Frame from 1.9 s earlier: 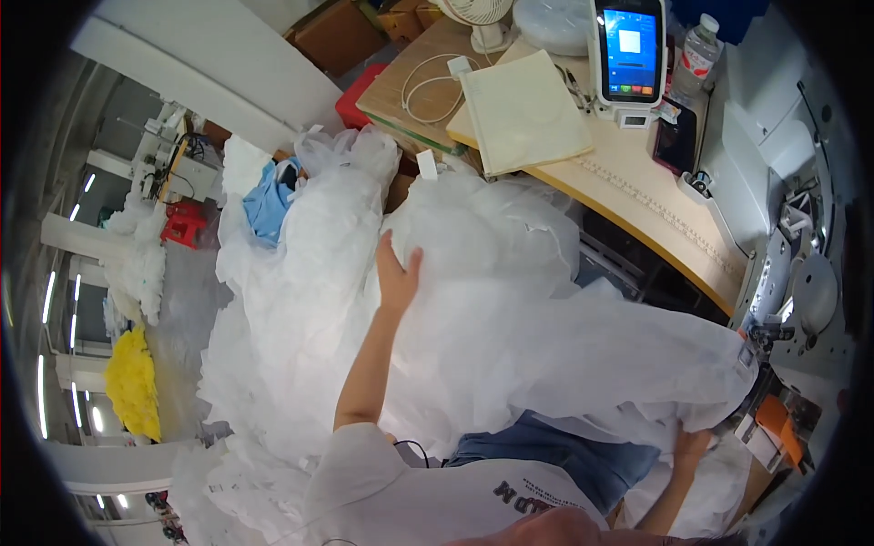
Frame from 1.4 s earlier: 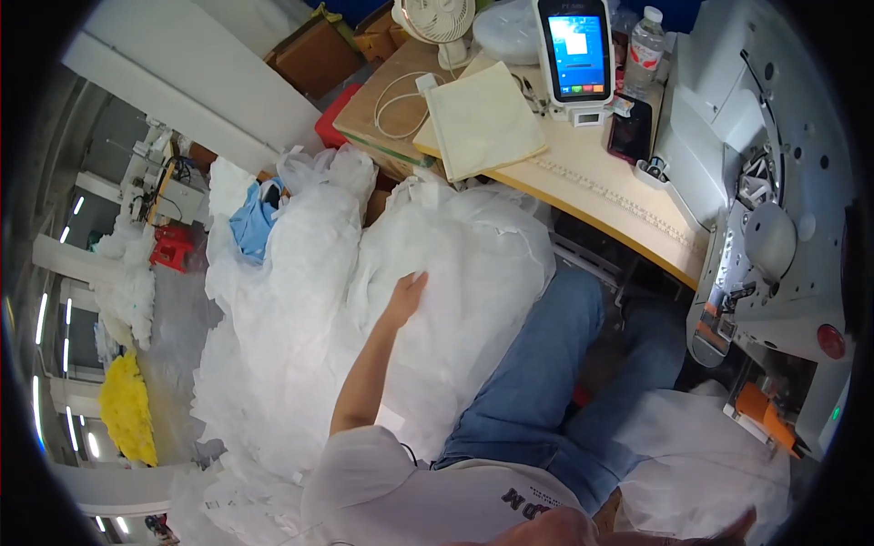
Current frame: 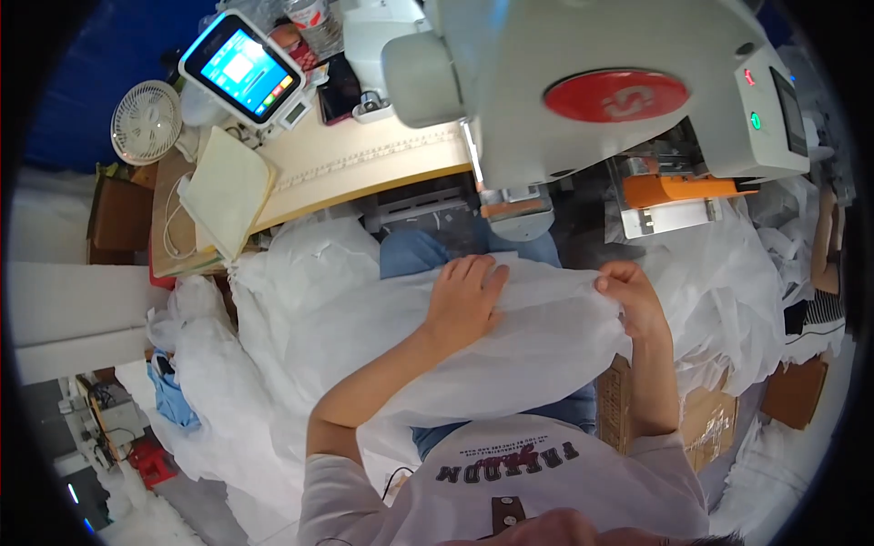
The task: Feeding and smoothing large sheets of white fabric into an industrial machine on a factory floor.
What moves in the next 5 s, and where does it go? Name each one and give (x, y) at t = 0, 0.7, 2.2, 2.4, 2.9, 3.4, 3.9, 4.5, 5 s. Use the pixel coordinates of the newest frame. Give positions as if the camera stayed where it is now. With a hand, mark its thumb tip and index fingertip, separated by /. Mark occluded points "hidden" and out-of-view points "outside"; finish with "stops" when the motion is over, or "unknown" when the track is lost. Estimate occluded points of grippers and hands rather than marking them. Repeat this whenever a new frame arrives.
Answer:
sheer white fabric sheet: (505, 348) (464, 348) (414, 311) (422, 310) (409, 316) (463, 333) (480, 307) (442, 306) (402, 321)
left hand: (495, 299)/(502, 269) (443, 295)/(450, 291) (253, 305)/(255, 289) (270, 321)/(267, 311) (241, 351)/(242, 338) (292, 322)/(294, 319) (302, 301)/(297, 300) (253, 341)/(253, 337) (175, 354)/(181, 353)
right hand: (596, 277)/(595, 286) (519, 302)/(513, 285) (555, 191)/(557, 187) (567, 198)/(556, 207) (565, 196)/(563, 179) (636, 249)/(646, 227) (662, 197)/(670, 193) (661, 181)/(677, 164) (558, 213)/(576, 197)

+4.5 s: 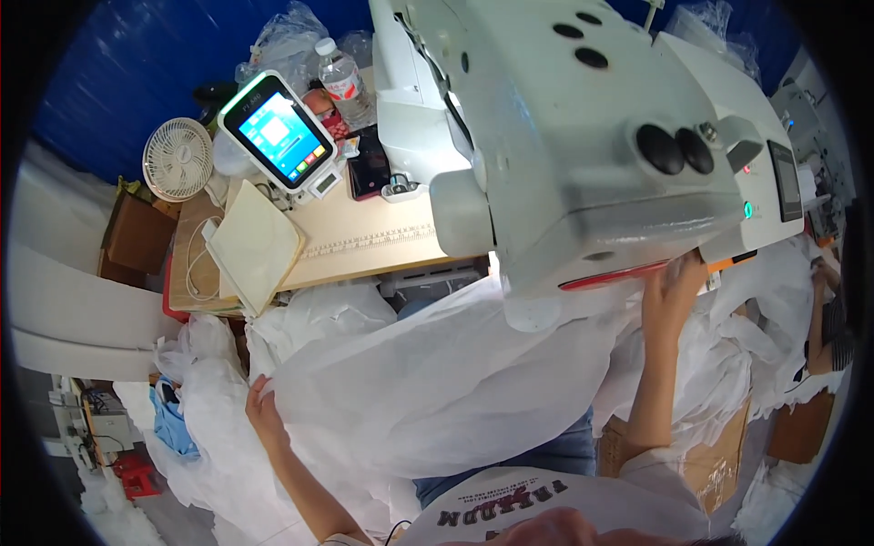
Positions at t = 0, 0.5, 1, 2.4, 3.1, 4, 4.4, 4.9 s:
sheer white fabric sheet: (457, 382) (422, 395) (473, 406) (482, 383) (493, 398) (478, 381) (475, 369) (491, 374)
left hand: (271, 392)/(271, 389) (195, 395)/(200, 394) (294, 383)/(292, 388) (297, 419)/(296, 415) (306, 399)/(308, 399) (364, 356)/(356, 370) (296, 409)/(282, 415) (285, 404)/(276, 406)
right hand: (662, 266)/(677, 249) (566, 302)/(583, 286) (630, 317)/(637, 313) (594, 277)/(605, 259) (612, 322)/(614, 317) (661, 256)/(670, 247) (691, 264)/(699, 250) (589, 371)/(590, 352)

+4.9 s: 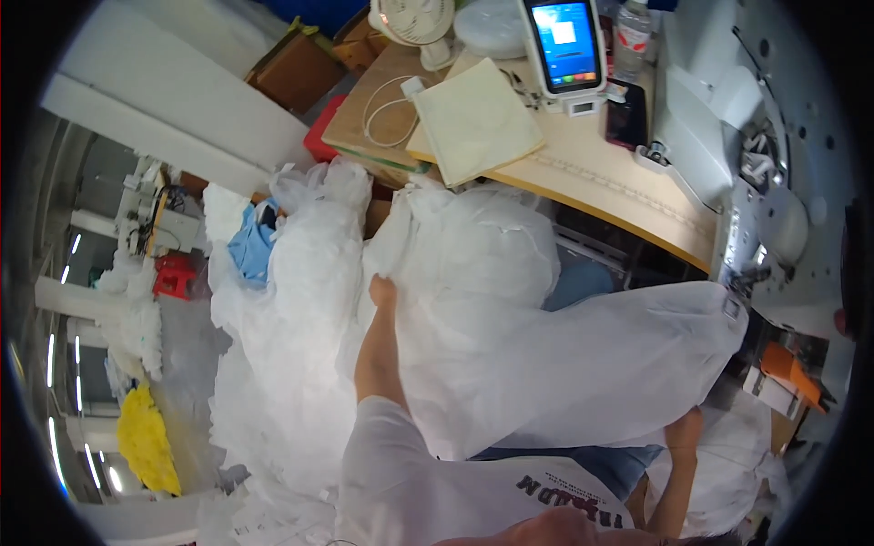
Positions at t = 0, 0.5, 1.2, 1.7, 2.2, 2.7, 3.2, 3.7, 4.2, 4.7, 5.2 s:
sheer white fabric sheet: (601, 369) (674, 378) hidden hidden hidden hidden hidden hidden hidden hidden hidden
sheer white fabric sheet: (444, 280) (507, 361) (557, 412) (573, 396) (575, 398) (627, 402) (631, 409) (646, 369) (609, 370) (584, 347) (625, 374)
left hand: (394, 279)/(383, 276) (491, 398)/(508, 367) (421, 379)/(428, 365) (595, 384)/(618, 367) (612, 352)/(621, 341) (595, 338)/(596, 334) (575, 327)/(562, 336) (578, 270)/(571, 265) (442, 343)/(438, 339) (392, 256)/(391, 246) (460, 244)/(456, 248)
right hand: (673, 422)/(682, 407) (742, 444)/(763, 415) (687, 395)/(677, 404) (663, 409)/(687, 386) (654, 382)/(660, 371) (705, 397)/(721, 376) (737, 376)/(740, 369) (761, 325)/(765, 320) (746, 351)/(759, 345) (729, 353)/(748, 350) (775, 371)/(779, 376)

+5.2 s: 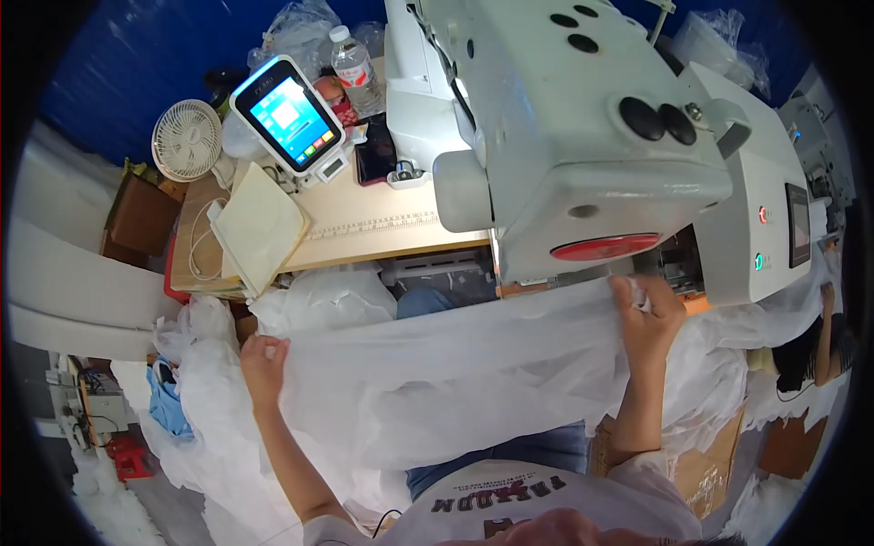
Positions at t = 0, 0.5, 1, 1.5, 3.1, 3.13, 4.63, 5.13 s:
sheer white fabric sheet: (451, 382) (468, 359) (443, 370) (378, 391) (447, 371) (446, 370) (483, 367) (466, 353)
left hand: (279, 344)/(279, 348) (290, 324)/(287, 328) (278, 421)/(282, 424) (235, 361)/(236, 360) (277, 389)/(276, 392) (272, 397)/(272, 400) (366, 310)/(359, 310) (304, 345)/(299, 347)
right hand: (628, 281)/(640, 280) (660, 247)/(671, 231) (615, 280)/(631, 251) (551, 284)/(567, 263) (615, 273)/(627, 257) (603, 274)/(616, 257) (664, 245)/(675, 245) (696, 265)/(708, 254)

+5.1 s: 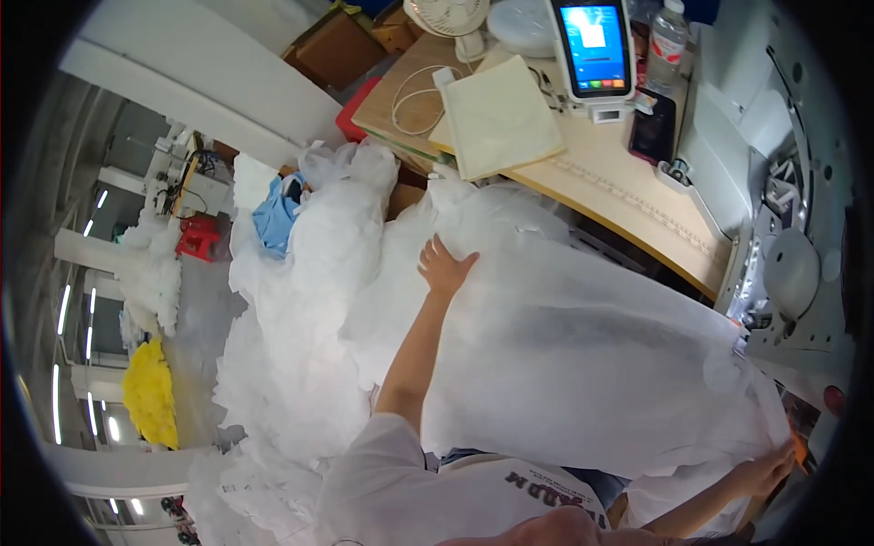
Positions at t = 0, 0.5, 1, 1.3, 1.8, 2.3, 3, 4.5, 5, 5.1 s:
sheer white fabric sheet: (601, 362) (590, 367) (665, 424) (710, 516) hidden hidden hidden hidden hidden hidden
sheer white fabric sheet: hidden hidden (434, 352) (473, 362) (599, 432) (621, 432) (610, 392) (548, 355) (605, 388) (606, 386)
left hand: (464, 250)/(457, 249) (437, 280)/(431, 287) (432, 311)/(416, 321) (463, 379)/(457, 364) (566, 316)/(583, 297) (562, 347)/(570, 344) (527, 252)/(526, 256) (383, 240)/(383, 230) (463, 210)/(455, 219) (464, 211)/(454, 220)
right hand: (789, 441)/(799, 440) (670, 449)/(688, 428) (696, 446)/(717, 427) (509, 383)/(512, 339) (677, 467)/(697, 444) (724, 440)/(728, 428) (734, 399)/(738, 391) (722, 367)/(747, 358) (770, 442)/(766, 443) (777, 427)/(773, 432)

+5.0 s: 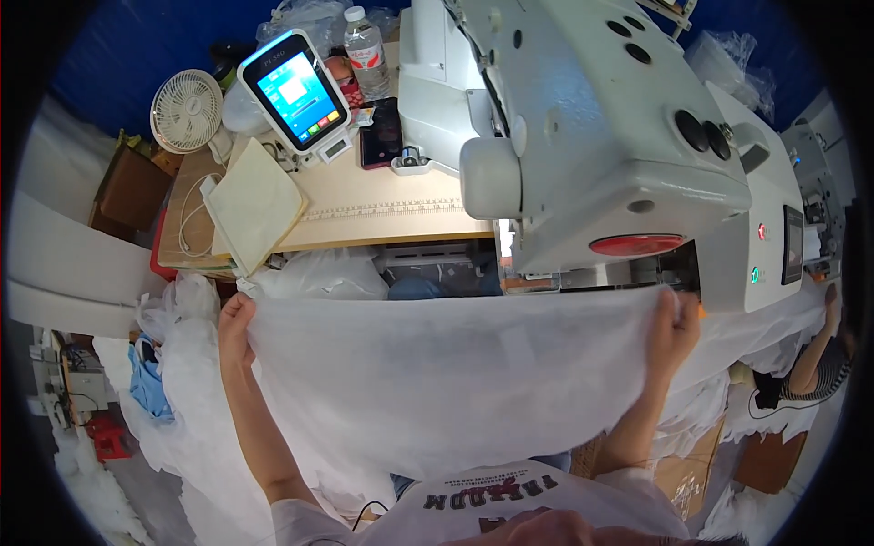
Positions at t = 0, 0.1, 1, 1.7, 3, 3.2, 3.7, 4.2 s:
sheer white fabric sheet: (444, 375) (442, 374) (393, 385) (391, 372) (462, 369) (424, 367) (367, 377) (438, 380)
left hand: (257, 306)/(256, 317) (260, 306)/(257, 317) (233, 394)/(231, 384) (226, 304)/(224, 308) (296, 361)/(284, 350) (245, 364)/(243, 363) (207, 336)/(209, 340) (269, 313)/(265, 313)
right hand: (662, 295)/(661, 298) (656, 281)/(658, 286) (652, 263)/(668, 245) (590, 291)/(601, 275) (658, 260)/(681, 244) (638, 283)/(664, 265) (567, 277)/(587, 262) (632, 313)/(636, 308)

